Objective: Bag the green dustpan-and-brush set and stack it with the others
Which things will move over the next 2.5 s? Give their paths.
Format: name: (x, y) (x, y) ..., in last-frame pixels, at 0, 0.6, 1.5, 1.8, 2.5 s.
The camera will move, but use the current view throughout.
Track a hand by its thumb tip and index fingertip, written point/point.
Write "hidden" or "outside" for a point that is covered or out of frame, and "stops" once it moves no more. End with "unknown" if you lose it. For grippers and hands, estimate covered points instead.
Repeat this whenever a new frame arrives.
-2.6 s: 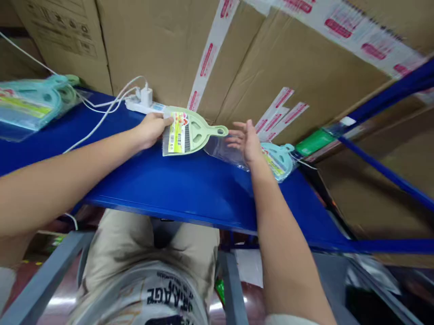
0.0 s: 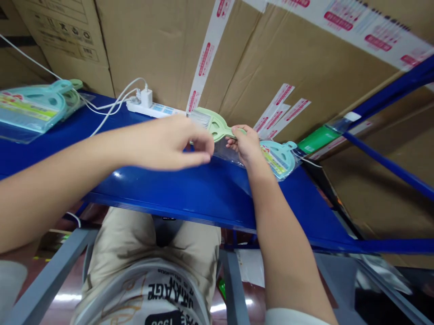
green dustpan: (212, 126) (187, 159) (183, 165) (181, 168) (189, 157)
green hand brush with grey bristles: (212, 125) (191, 151) (187, 159) (185, 160) (183, 145)
left hand: (167, 220)/(173, 208) (191, 150)/(196, 146) (189, 155)/(195, 154) (189, 156)/(194, 154) (183, 143)/(191, 137)
right hand: (225, 126)/(230, 128) (200, 143)/(206, 143) (196, 160)/(198, 155) (196, 161)/(196, 155) (205, 156)/(205, 152)

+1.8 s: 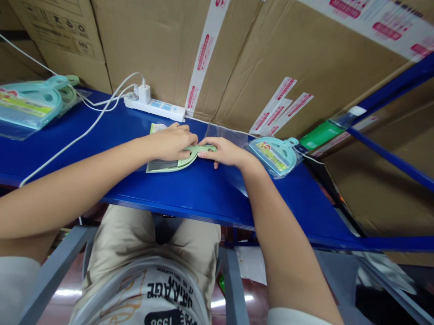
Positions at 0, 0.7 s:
green dustpan: (179, 165) (188, 154)
green hand brush with grey bristles: (184, 157) (181, 141)
left hand: (188, 153)/(193, 151) (181, 140)/(189, 134)
right hand: (194, 158)/(195, 152) (204, 153)/(204, 149)

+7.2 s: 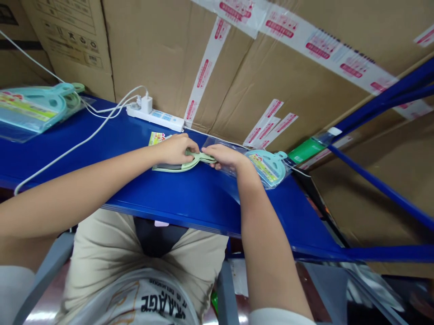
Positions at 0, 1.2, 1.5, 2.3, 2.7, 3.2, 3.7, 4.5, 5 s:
green dustpan: (182, 166) (199, 129) (206, 127) (190, 155) (191, 155) (195, 160) stops
green hand brush with grey bristles: (186, 162) (197, 132) (204, 129) (189, 156) stops
yellow and white label card: (157, 139) (157, 139) (157, 139) (149, 149) (147, 150) (149, 141) (165, 143) (176, 148) (176, 141)
left hand: (189, 157)/(198, 156) (180, 119)/(181, 126) (163, 135)/(162, 131) (163, 144)/(161, 141) (163, 144)/(160, 143) (180, 133)/(182, 127) (197, 139)/(198, 132) (204, 134)/(200, 123) (201, 134)/(197, 125)
right hand: (197, 151)/(204, 158) (214, 135)/(222, 135) (219, 135)/(228, 135) (204, 158)/(209, 157) (209, 152)/(212, 154) (201, 133)/(206, 130) (189, 131)/(200, 131) (200, 130)/(204, 124) (195, 130)/(196, 125)

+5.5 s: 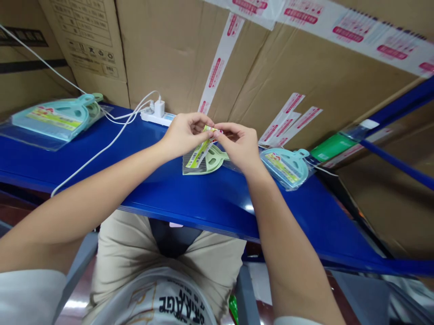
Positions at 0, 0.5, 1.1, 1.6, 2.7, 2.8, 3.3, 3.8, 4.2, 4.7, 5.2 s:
yellow and white label card: (201, 149) (203, 147) (205, 149) (205, 149) (221, 147) (224, 145) (227, 143) (206, 147) (197, 154) stops
left hand: (215, 136)/(212, 130) (213, 131)/(210, 125) (214, 135)/(211, 129) (215, 133)/(213, 129) (217, 161)/(227, 143) (221, 164)/(226, 156) (211, 131)/(207, 133) (206, 143)/(200, 129) (195, 151)/(196, 138) (197, 149)/(200, 142) (186, 145)/(182, 145)
right hand: (209, 133)/(208, 131) (210, 131)/(211, 130) (208, 134)/(210, 131) (208, 133)/(211, 131) (225, 127)/(226, 127) (227, 127)/(229, 128) (231, 128)/(235, 128) (222, 127)/(225, 129) (228, 130)/(231, 128) (231, 130)/(233, 129) (224, 145)/(228, 152)

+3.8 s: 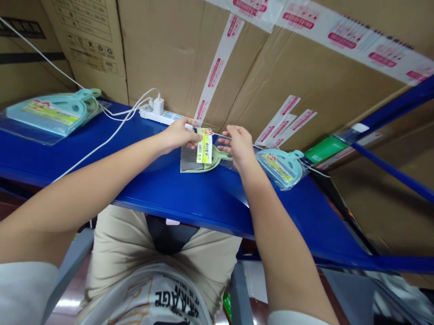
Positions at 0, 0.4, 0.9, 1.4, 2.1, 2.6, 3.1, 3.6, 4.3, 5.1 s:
green dustpan: (205, 162) (205, 162) (205, 162) (205, 162) (203, 155) (204, 140) (201, 135) (193, 125) (191, 127) (200, 128)
green hand brush with grey bristles: (205, 159) (205, 159) (205, 159) (205, 159) (202, 155) (203, 141) (200, 136) (192, 126) (191, 128) (199, 129)
yellow and white label card: (204, 146) (196, 153) (197, 156) (196, 154) (194, 153) (194, 138) (191, 133) (183, 124) (185, 127) (193, 128)
clear plastic bag: (229, 162) (229, 162) (229, 162) (229, 162) (229, 162) (229, 162) (229, 162) (228, 154) (227, 151) (225, 137)
left hand: (204, 142)/(199, 128) (194, 150)/(195, 136) (196, 148)/(199, 141) (185, 144)/(181, 144) (188, 135)/(181, 145) (193, 125)/(198, 132) (189, 127)/(191, 127) (179, 117)/(180, 116) (182, 118)/(180, 117) (186, 117)/(186, 117)
right hand: (221, 127)/(223, 129) (226, 129)/(230, 128) (229, 130)/(231, 129) (222, 144)/(226, 151) (214, 142)/(221, 156) (222, 126)/(222, 143) (227, 125)/(223, 140) (217, 150)/(226, 150) (221, 147)/(220, 151) (216, 138)/(214, 143)

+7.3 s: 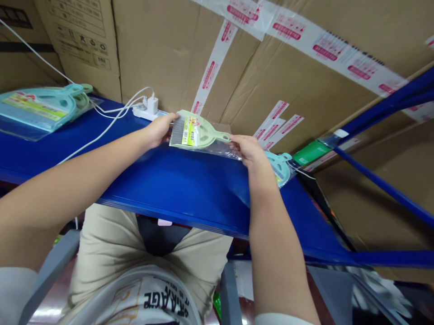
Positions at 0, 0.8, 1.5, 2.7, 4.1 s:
green dustpan: (199, 132) (204, 127) (204, 123) (203, 129) hidden
green hand brush with grey bristles: (198, 134) (203, 128) (203, 124) (203, 130) hidden
yellow and white label card: (191, 132) (196, 125) (198, 122) (196, 129) hidden
clear plastic bag: (210, 141) (213, 136) (211, 132) (197, 134) hidden
right hand: (222, 138)/(227, 139) (227, 138)/(232, 137) (227, 134)/(231, 134) (229, 136)/(232, 135) (234, 122)/(229, 128)

